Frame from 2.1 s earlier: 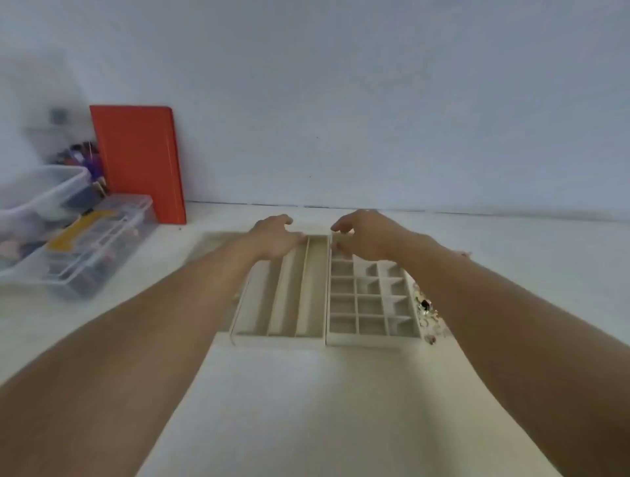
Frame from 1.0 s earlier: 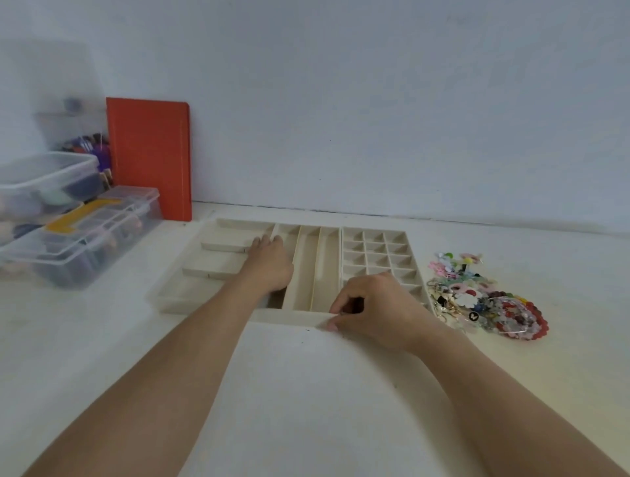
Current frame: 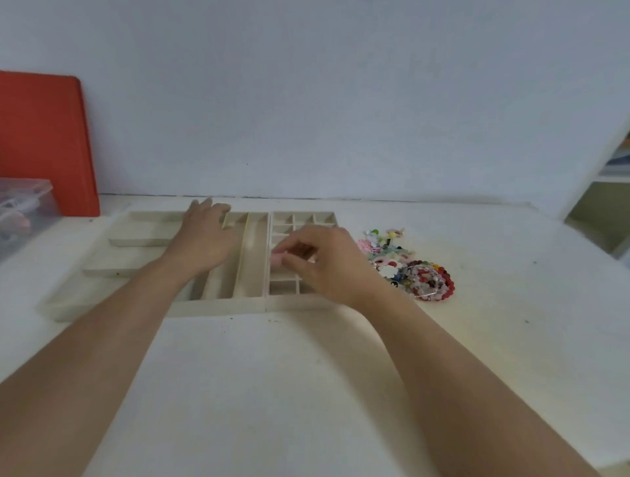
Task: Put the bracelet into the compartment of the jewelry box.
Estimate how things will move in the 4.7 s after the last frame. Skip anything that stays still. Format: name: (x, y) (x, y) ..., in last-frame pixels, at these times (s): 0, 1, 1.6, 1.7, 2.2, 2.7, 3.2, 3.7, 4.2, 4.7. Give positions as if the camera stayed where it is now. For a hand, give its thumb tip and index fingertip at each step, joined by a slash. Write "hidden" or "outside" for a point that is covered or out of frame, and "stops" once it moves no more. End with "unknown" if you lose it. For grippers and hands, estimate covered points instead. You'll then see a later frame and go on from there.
silver charm bangle: hidden (424, 282) (423, 224) (420, 223) (370, 213) (222, 213) (145, 208) (149, 225) (155, 232) (159, 231)
thin pale pink charm bracelet: hidden (436, 282) (435, 255) (434, 248) (426, 240) (273, 231) (171, 207) (172, 208) (169, 202) (170, 201)
left hand: (226, 228)/(224, 205) (421, 263)/(421, 263) (422, 210)/(417, 226) (418, 206)/(415, 223) (375, 192)/(379, 200) (217, 196)/(224, 203) (146, 198)/(153, 203) (144, 213)/(150, 215) (141, 227)/(139, 227) (130, 228)/(152, 230)
right hand: (276, 259)/(276, 256) (438, 277)/(432, 266) (438, 252)/(438, 251) (438, 239)/(438, 239) (422, 223)/(418, 221) (271, 208)/(265, 208) (162, 188)/(155, 187) (162, 187)/(157, 185) (159, 183)/(154, 182) (161, 181)/(156, 181)

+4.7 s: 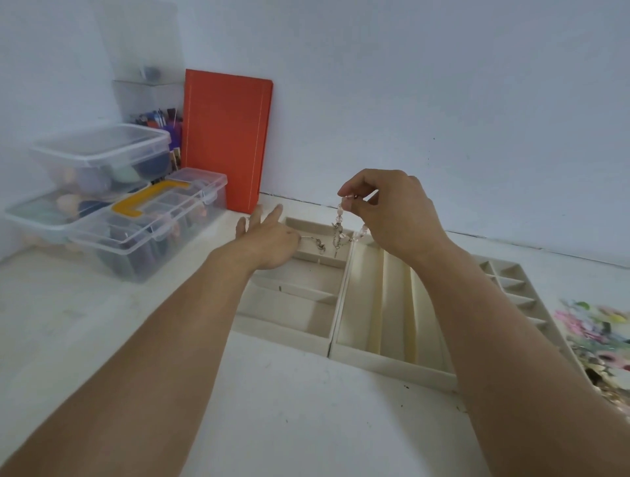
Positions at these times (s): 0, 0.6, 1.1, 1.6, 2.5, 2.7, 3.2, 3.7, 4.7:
thin pale pink charm bracelet: (349, 222) (347, 224) (348, 227) (329, 233) (325, 248) (323, 246) (324, 248) (323, 247) (329, 244)
left hand: (289, 236)/(302, 241) (287, 234)/(302, 243) (285, 237)/(298, 221) (292, 240)/(304, 248) (286, 240)/(297, 232) (285, 241)/(294, 235) (284, 243)/(288, 242) (299, 238)/(313, 233) (305, 234)/(306, 221)
right hand: (346, 199)/(342, 198) (344, 200)/(340, 200) (345, 203)/(341, 202) (322, 212)/(320, 210) (327, 246)/(321, 249) (319, 243)/(324, 236) (337, 238)/(341, 231) (324, 250)/(319, 244) (370, 227)/(362, 224)

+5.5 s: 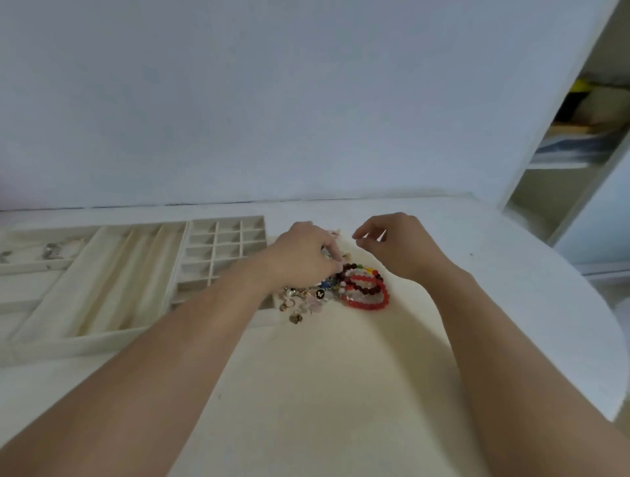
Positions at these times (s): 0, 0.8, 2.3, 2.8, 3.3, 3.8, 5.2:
bright red bead bracelet: (365, 293) (351, 244) (16, 223) outside outside outside outside
dark maroon bead bracelet: (359, 280) (365, 278) (30, 227) outside outside outside (8, 249)
left hand: (343, 263)/(343, 257) (363, 225)/(357, 236) (4, 204)/(14, 212) outside outside outside/(10, 244) (14, 264)/(3, 261)
right hand: (359, 239)/(354, 241) (361, 265)/(370, 269) (51, 201)/(59, 202) outside outside/(4, 217) outside/(9, 229) (3, 226)/(20, 227)

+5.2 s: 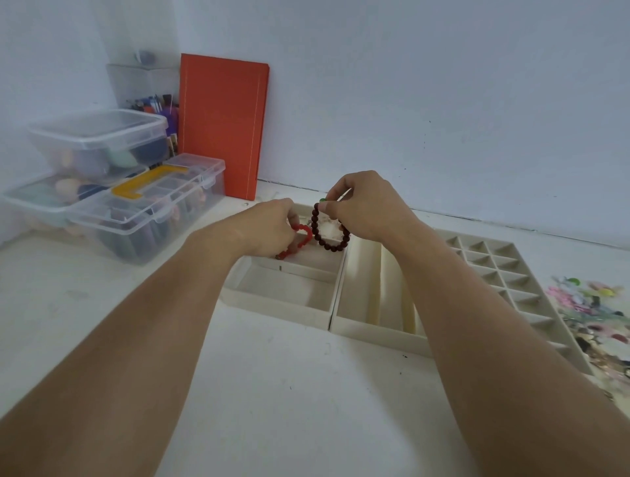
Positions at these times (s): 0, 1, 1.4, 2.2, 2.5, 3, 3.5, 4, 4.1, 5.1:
bright red bead bracelet: (296, 241) (297, 253) (293, 250) (294, 249) (295, 251) (292, 251) (288, 250) (285, 250) (284, 250) (278, 250)
dark maroon bead bracelet: (330, 226) (331, 228) (321, 233) (325, 255) (324, 256) (323, 261) (319, 259) (309, 260) stops
left hand: (305, 234)/(298, 230) (302, 250)/(298, 249) (280, 242)/(284, 237) (290, 250)/(284, 246) (290, 244)/(298, 250) (309, 247)/(299, 236) (303, 254)/(305, 252) (270, 242)/(281, 235) (278, 241)/(279, 233) (281, 230)/(273, 232)
right hand: (316, 202)/(328, 206) (318, 205)/(328, 207) (311, 208)/(321, 211) (338, 236)/(330, 232) (331, 233)/(327, 231) (325, 252)/(320, 249) (328, 258)/(322, 247) (311, 258)/(294, 254) (313, 255)/(292, 250) (313, 249)/(290, 256)

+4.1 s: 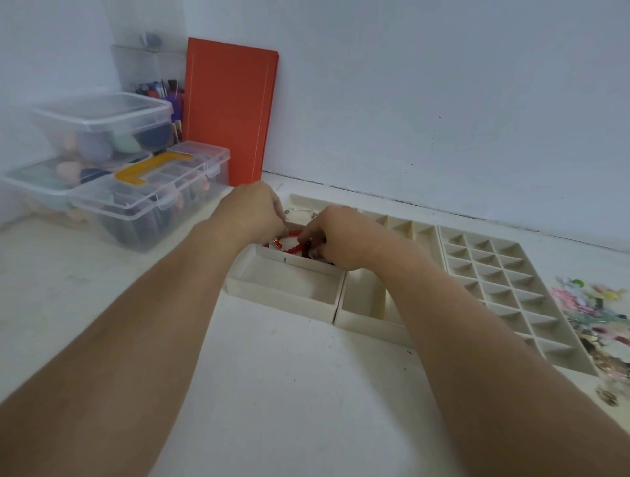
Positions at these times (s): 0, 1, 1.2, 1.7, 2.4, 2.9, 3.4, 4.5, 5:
left hand: (283, 233)/(284, 224) (286, 222)/(277, 223) (277, 220)/(278, 224) (282, 238)/(282, 226) (284, 238)/(282, 227) (297, 224)/(296, 219) (309, 213)/(313, 215) outside outside
right hand: (318, 248)/(296, 242) (319, 242)/(294, 248) (316, 243)/(295, 248) (314, 241)/(294, 245) (316, 241)/(294, 251) (340, 242)/(331, 240) (370, 203)/(355, 202) outside outside

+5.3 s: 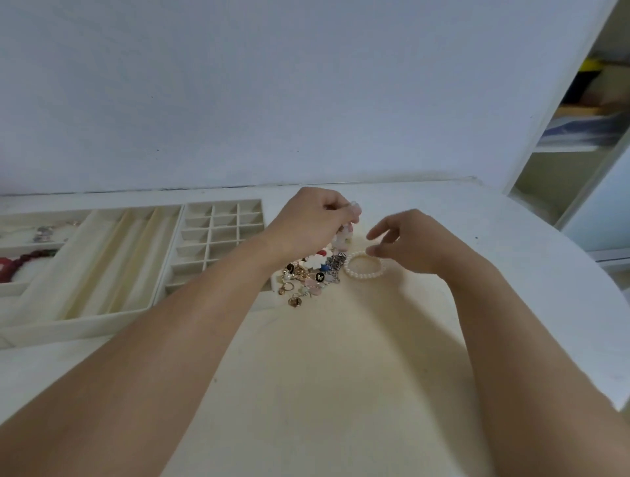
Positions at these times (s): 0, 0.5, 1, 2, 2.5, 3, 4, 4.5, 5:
translucent pale bead bracelet: (345, 228) (342, 206) (179, 188) outside outside outside outside outside outside
white pearl bracelet: (364, 267) (366, 252) (315, 203) outside outside outside outside outside outside
left hand: (358, 202)/(357, 221) (338, 187)/(346, 197) (184, 218)/(190, 178) outside outside outside outside outside outside
right hand: (366, 249)/(369, 241) (373, 227)/(374, 232) (323, 180)/(319, 182) outside outside outside outside outside outside

